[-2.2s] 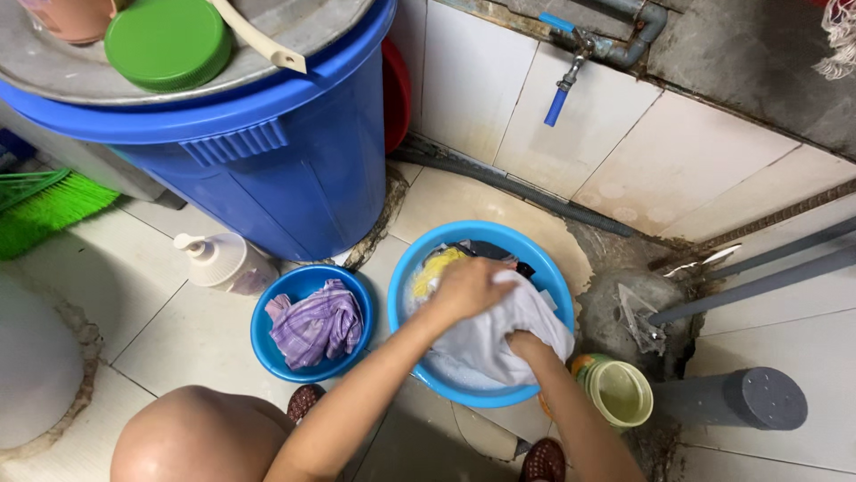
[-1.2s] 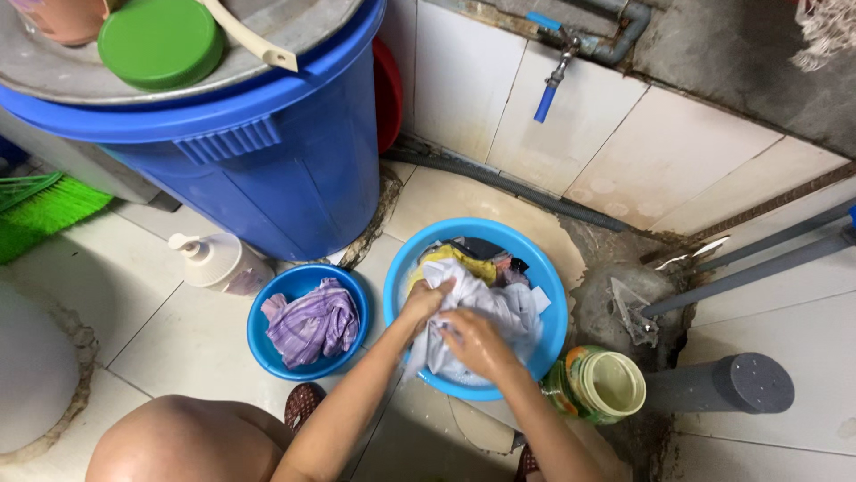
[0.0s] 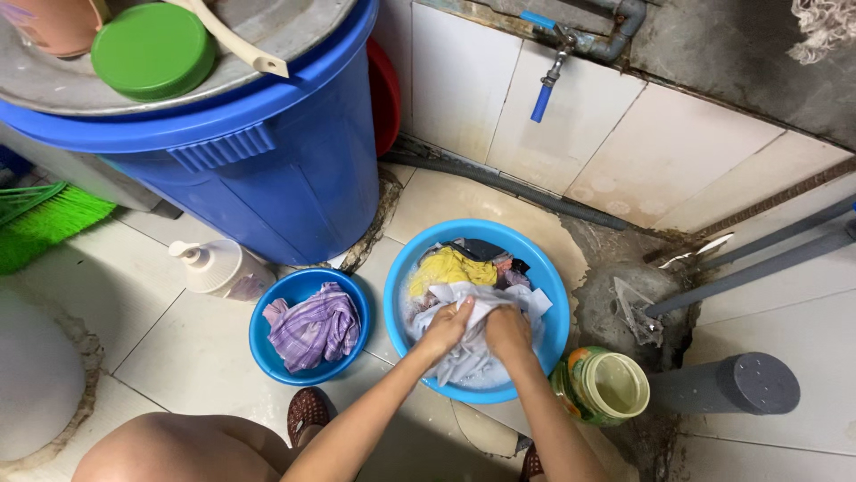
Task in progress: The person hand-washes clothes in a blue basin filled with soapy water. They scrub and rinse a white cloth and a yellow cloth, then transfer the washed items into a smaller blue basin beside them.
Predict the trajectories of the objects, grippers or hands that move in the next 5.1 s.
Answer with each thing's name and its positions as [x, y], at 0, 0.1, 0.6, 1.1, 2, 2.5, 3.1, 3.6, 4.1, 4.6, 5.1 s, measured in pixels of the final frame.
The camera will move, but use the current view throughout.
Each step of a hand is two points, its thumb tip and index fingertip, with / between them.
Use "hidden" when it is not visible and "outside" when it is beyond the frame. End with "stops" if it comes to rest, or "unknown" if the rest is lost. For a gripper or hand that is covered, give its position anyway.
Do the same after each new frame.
left hand: [470, 298]/[483, 310] [474, 297]/[488, 308] [488, 314]/[501, 332] [458, 293]/[465, 300] [454, 277]/[465, 278] [448, 273]/[456, 266] [473, 304]/[474, 294] [450, 284]/[476, 291] [461, 292]/[471, 301] [483, 322]/[490, 335] [480, 320]/[483, 307]
right hand: [491, 314]/[485, 307] [491, 310]/[486, 309] [494, 334]/[498, 319] [503, 294]/[495, 288] [485, 318]/[498, 279] [501, 302]/[508, 287] [492, 292]/[481, 290] [494, 289]/[492, 295] [481, 318]/[480, 320] [476, 349]/[479, 339] [483, 331]/[476, 314]

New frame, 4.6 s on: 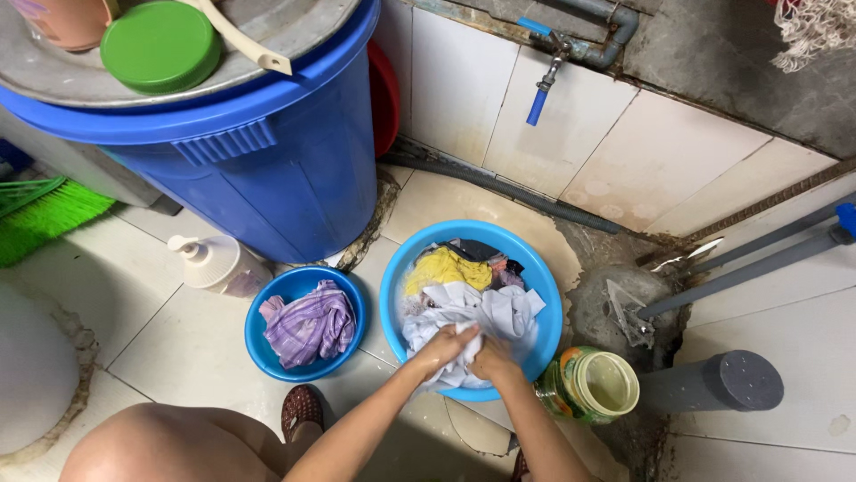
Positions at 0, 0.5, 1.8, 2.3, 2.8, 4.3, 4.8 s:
white cloth: [472, 321] [468, 333] [464, 321] [465, 333] [475, 322] [518, 280] [571, 231]
left hand: [475, 327]/[482, 340] [472, 325]/[474, 313] [446, 284]/[448, 281] [446, 288]/[454, 305] [433, 290]/[431, 270] [562, 193]/[515, 89] [451, 257]/[453, 250]
right hand: [469, 356]/[472, 346] [475, 337]/[469, 320] [475, 314]/[480, 302] [477, 315]/[476, 317] [555, 275]/[560, 260] [537, 158]/[540, 135] [722, 158]/[700, 152]

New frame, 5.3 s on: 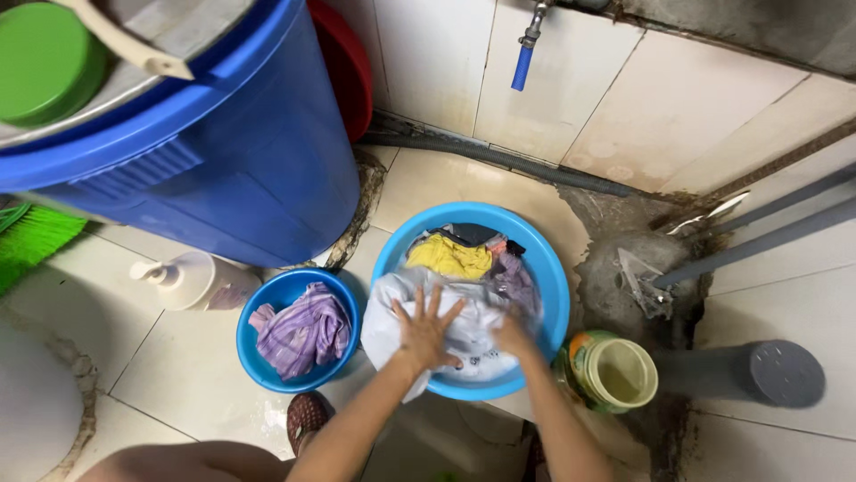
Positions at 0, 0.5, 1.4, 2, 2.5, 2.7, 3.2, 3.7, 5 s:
white cloth: [441, 321] [450, 314] [429, 295] [445, 311] [443, 306] [450, 308] [455, 295] [434, 291] [452, 285]
left hand: [453, 363]/[457, 298] [445, 342]/[450, 315] [456, 263]/[476, 273] [435, 304]/[428, 325] [436, 314]/[429, 320] [441, 308]/[439, 311] [427, 259]/[447, 256] [459, 302]/[469, 303] [425, 263]/[446, 262]
right hand: [494, 321]/[505, 304] [480, 337]/[482, 326] [429, 306]/[430, 294] [492, 308]/[514, 292] [474, 328]/[471, 311] [485, 315]/[481, 295] [506, 301]/[507, 282] [469, 282]/[473, 282] [501, 294]/[500, 284]

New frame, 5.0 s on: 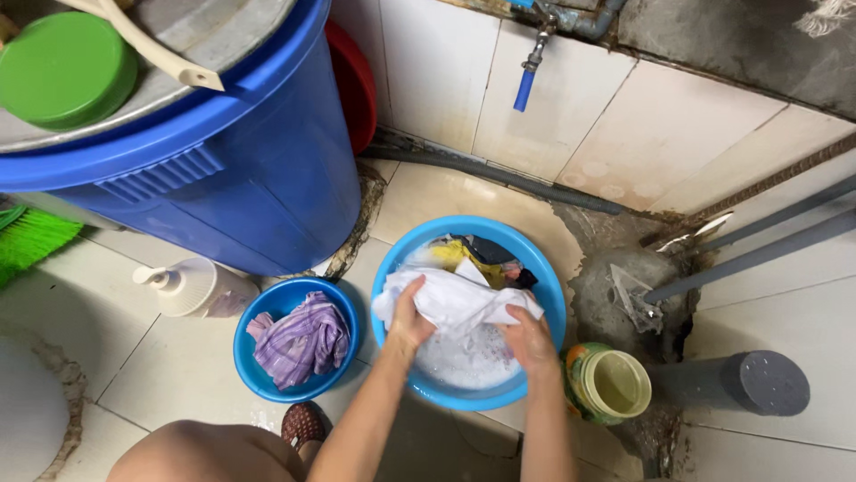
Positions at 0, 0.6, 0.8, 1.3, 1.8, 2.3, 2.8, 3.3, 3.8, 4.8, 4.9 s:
white cloth: [455, 303] [448, 309] [437, 295] [438, 311] [450, 324] [434, 310] [430, 307] [430, 317] [434, 320] [427, 301] [434, 301]
left hand: [428, 280]/[449, 279] [396, 272]/[415, 260] [389, 273]/[417, 257] [406, 296]/[431, 279] [434, 307]/[467, 302] [451, 319]/[470, 316] [454, 315]/[473, 314] [460, 330]/[474, 328] [449, 337]/[442, 335] [448, 292]/[458, 293] [453, 305]/[462, 303]
right hand: [504, 311]/[502, 301] [518, 321]/[521, 311] [523, 312]/[524, 306] [530, 308]/[520, 303] [519, 308]/[489, 300] [450, 320]/[455, 316] [466, 310]/[463, 304] [479, 318]/[486, 314] [464, 350]/[472, 336] [429, 338]/[434, 324] [438, 326]/[447, 314]

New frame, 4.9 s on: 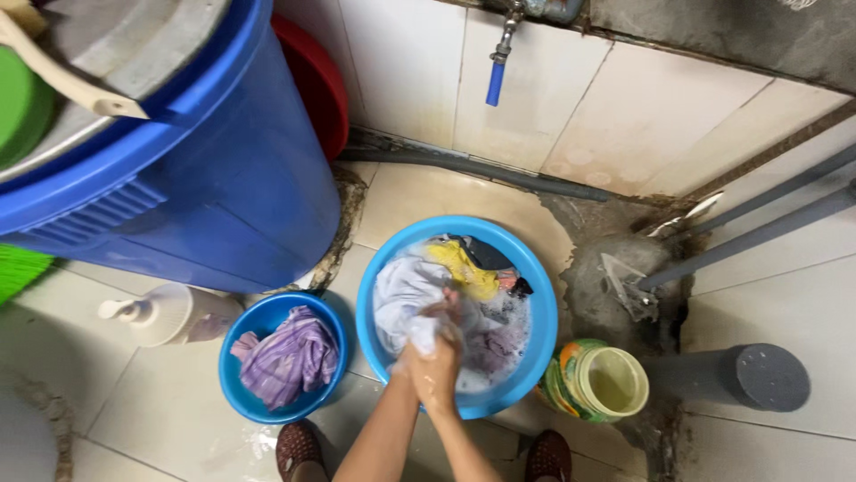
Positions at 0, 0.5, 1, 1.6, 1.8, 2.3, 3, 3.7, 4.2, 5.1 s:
white cloth: [415, 305] [415, 309] [407, 315] [418, 335] [427, 340] [429, 340] [454, 319] [444, 282] [404, 312] [408, 310]
left hand: [436, 307]/[445, 305] [473, 355]/[473, 348] [422, 306]/[432, 306] [436, 314]/[438, 321] [454, 337]/[446, 336] [405, 296]/[427, 307] [468, 337]/[469, 336] [378, 265]/[432, 250] [414, 287]/[428, 284] [426, 296]/[443, 294]
right hand: [418, 333]/[428, 320] [439, 343]/[450, 296] [396, 352]/[398, 350] [449, 318]/[448, 314] [442, 324]/[457, 308] [398, 362]/[393, 336] [482, 283]/[470, 287] [500, 258]/[475, 238] [407, 329]/[419, 311] [423, 325]/[440, 316]

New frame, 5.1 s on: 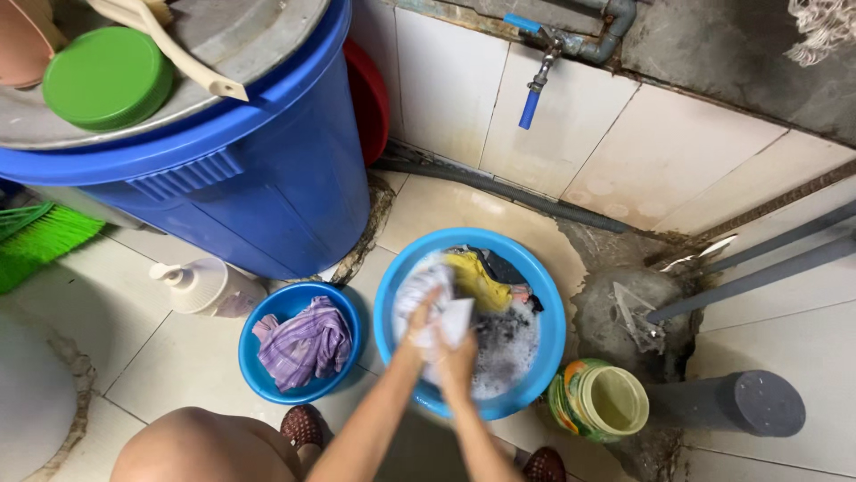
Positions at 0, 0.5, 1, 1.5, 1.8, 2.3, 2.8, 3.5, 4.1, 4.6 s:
white cloth: [428, 311] [424, 312] [424, 320] [429, 322] [449, 328] [441, 334] [444, 317] [440, 316] [437, 325] [435, 315]
left hand: [446, 299]/[461, 299] [437, 302]/[452, 300] [436, 304]/[449, 305] [443, 315]/[454, 317] [466, 336]/[472, 337] [443, 353]/[437, 357] [460, 333]/[468, 339] [446, 330]/[453, 331] [451, 342]/[461, 347] [454, 327]/[467, 332]
right hand: [441, 324]/[458, 319] [431, 339]/[448, 322] [422, 341]/[440, 324] [418, 357]/[429, 349] [505, 322]/[513, 337] [467, 349]/[493, 346] [471, 326]/[482, 329] [463, 327]/[466, 326] [468, 347]/[471, 349] [427, 347]/[431, 346]

